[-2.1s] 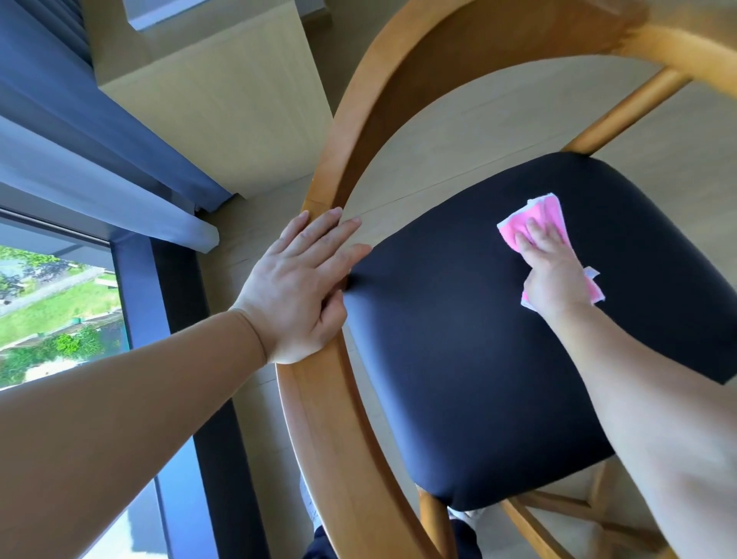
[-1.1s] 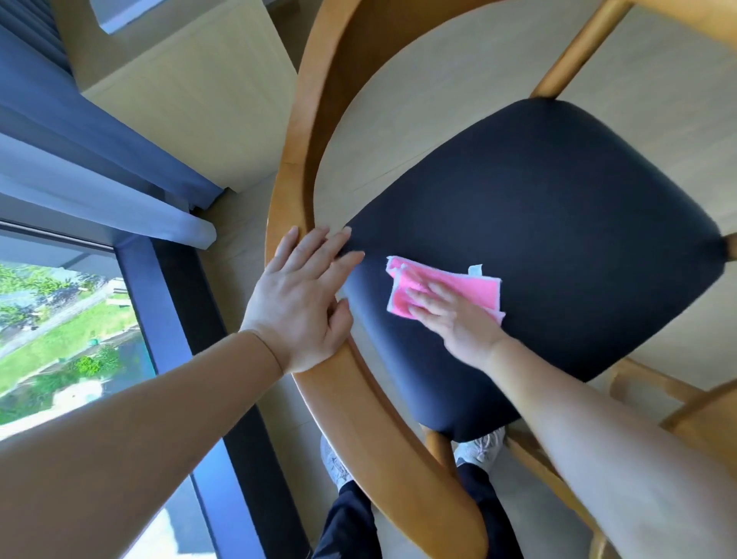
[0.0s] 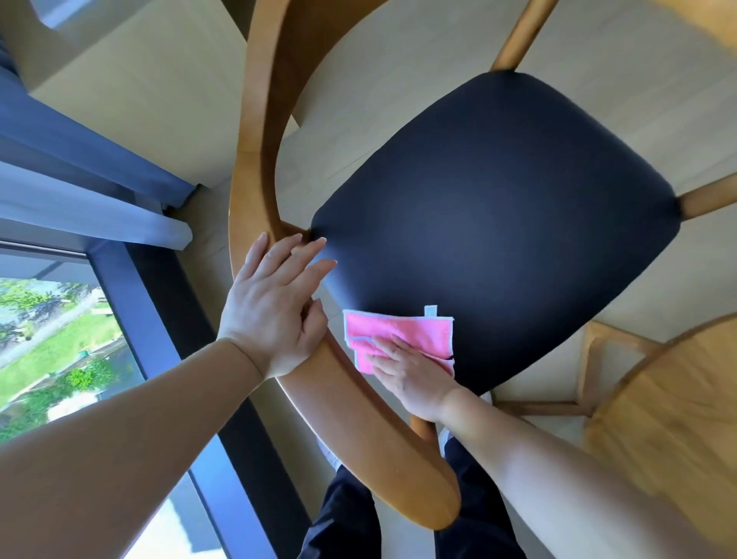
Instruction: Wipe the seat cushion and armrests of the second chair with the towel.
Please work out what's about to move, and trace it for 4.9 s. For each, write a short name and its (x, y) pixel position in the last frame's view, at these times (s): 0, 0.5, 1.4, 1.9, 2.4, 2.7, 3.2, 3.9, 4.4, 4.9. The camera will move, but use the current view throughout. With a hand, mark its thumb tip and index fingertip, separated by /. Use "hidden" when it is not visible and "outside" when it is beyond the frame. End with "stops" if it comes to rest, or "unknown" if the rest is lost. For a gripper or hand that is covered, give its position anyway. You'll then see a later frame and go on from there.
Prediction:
pink towel: (400, 341) (469, 300) (464, 335) (458, 373) (548, 299) (576, 260) (649, 183) (464, 254) (580, 148) (477, 182)
left hand: (318, 295)/(328, 266) (317, 298)/(328, 264) (345, 333)/(353, 296) (380, 378)/(385, 340) (404, 356)/(407, 327) (460, 286)/(476, 256) (435, 279)/(466, 274) (382, 247)/(408, 252) (399, 238)/(424, 239) (375, 234)/(404, 201)
right hand: (391, 373)/(373, 359) (474, 322)/(444, 316) (462, 367)/(433, 334) (463, 403)/(425, 377) (547, 330)/(523, 291) (578, 291)/(558, 252) (652, 211)/(658, 161) (454, 278)/(432, 258) (579, 170)/(556, 130) (473, 216)/(447, 189)

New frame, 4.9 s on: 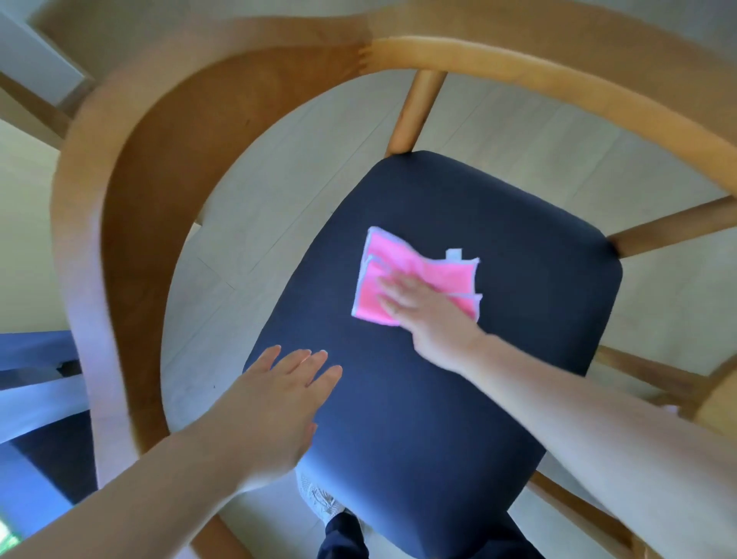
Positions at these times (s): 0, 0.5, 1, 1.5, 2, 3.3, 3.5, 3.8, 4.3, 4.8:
pink towel: (415, 280) (396, 254) (398, 182) (317, 317) outside outside outside outside outside outside
left hand: (323, 409)/(344, 350) (309, 404)/(327, 346) (306, 399)/(319, 345) (293, 406)/(305, 353) (251, 537)/(266, 451) outside outside outside outside outside
right hand: (423, 317)/(386, 297) (417, 269)/(373, 266) (390, 201)/(358, 176) (323, 342)/(279, 347) (347, 540)/(246, 550) outside outside outside outside outside/(188, 532)

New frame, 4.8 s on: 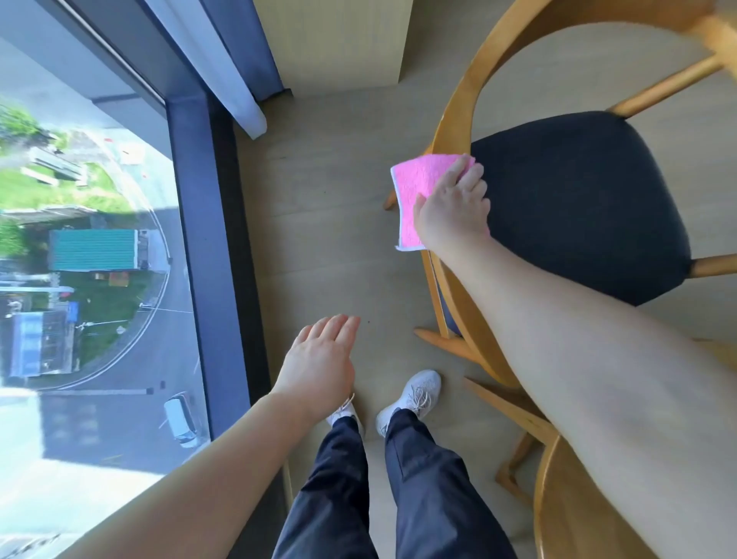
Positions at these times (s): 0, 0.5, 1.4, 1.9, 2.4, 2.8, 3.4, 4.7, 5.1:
pink towel: (426, 196) (477, 345) (453, 106) (465, 89) (474, 103) (497, 61) outside (707, 63) outside
left hand: (346, 350)/(355, 306) (361, 349)/(374, 306) (311, 179)/(332, 151) (474, 104)/(446, 61) (462, 112)/(453, 89) (495, 66)/(485, 43) (566, 10)/outside (703, 56)/(736, 25) outside
right hand: (421, 195)/(470, 153) (472, 371)/(506, 320) (418, 141)/(491, 88) (504, 94)/(528, 85) (581, 181)/(594, 164) (622, 106)/(622, 94) (686, 70)/(685, 59) (715, 165)/(700, 160) (732, 208)/(722, 192)

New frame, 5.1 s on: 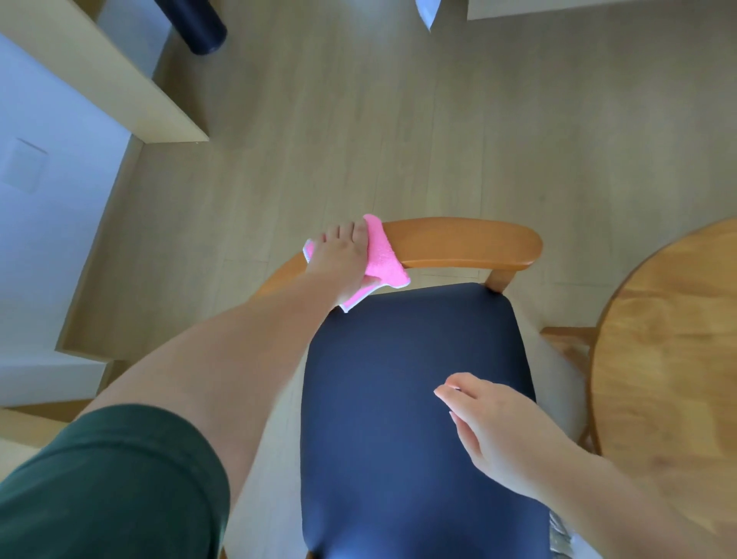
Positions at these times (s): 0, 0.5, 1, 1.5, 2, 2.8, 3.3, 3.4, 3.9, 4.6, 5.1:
pink towel: (371, 263) (438, 252) (510, 256) (528, 327) (535, 543) outside outside (366, 551) (298, 359) (201, 482) (193, 390)
left hand: (386, 276)/(357, 224) (450, 271)/(437, 207) (522, 274)/(520, 217) (525, 339)/(545, 354) (541, 545)/(513, 551) outside outside outside (197, 544)/(175, 497) outside outside
right hand: (454, 410)/(433, 391) (540, 422)/(525, 406) (590, 455)/(577, 435) (648, 484)/(627, 468) outside/(520, 480) outside outside (414, 535)/(406, 557) (323, 362)/(315, 359) (220, 507)/(205, 479) (214, 407)/(201, 387)

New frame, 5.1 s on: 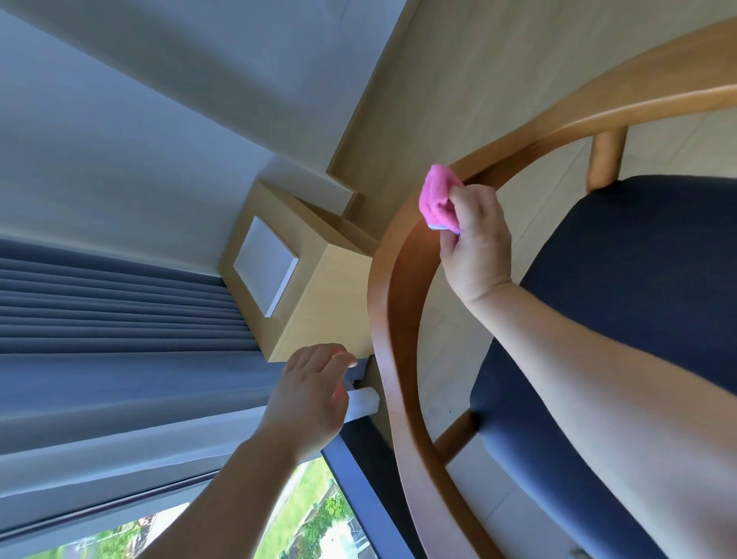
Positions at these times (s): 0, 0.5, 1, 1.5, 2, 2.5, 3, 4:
pink towel: (440, 199) (397, 346) (393, 286) (442, 489) outside outside outside (184, 434)
left hand: (334, 390)/(351, 370) (329, 422)/(347, 385) (321, 468)/(336, 429) outside/(374, 523) outside outside outside (177, 448)/(183, 421)
right hand: (452, 225)/(448, 199) (408, 367)/(395, 341) (397, 309)/(395, 284) (460, 498)/(433, 496) outside unknown

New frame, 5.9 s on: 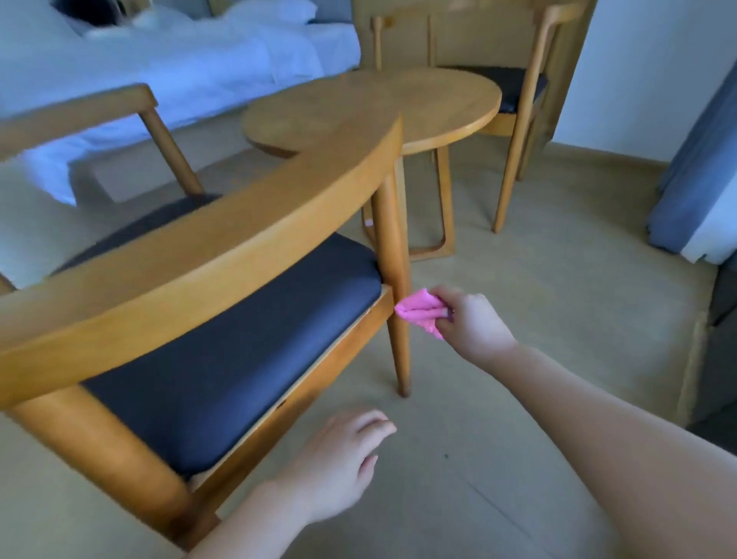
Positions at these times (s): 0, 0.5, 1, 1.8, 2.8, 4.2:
pink towel: (423, 311) (408, 257) (391, 196) (388, 260) (397, 272) (357, 328)

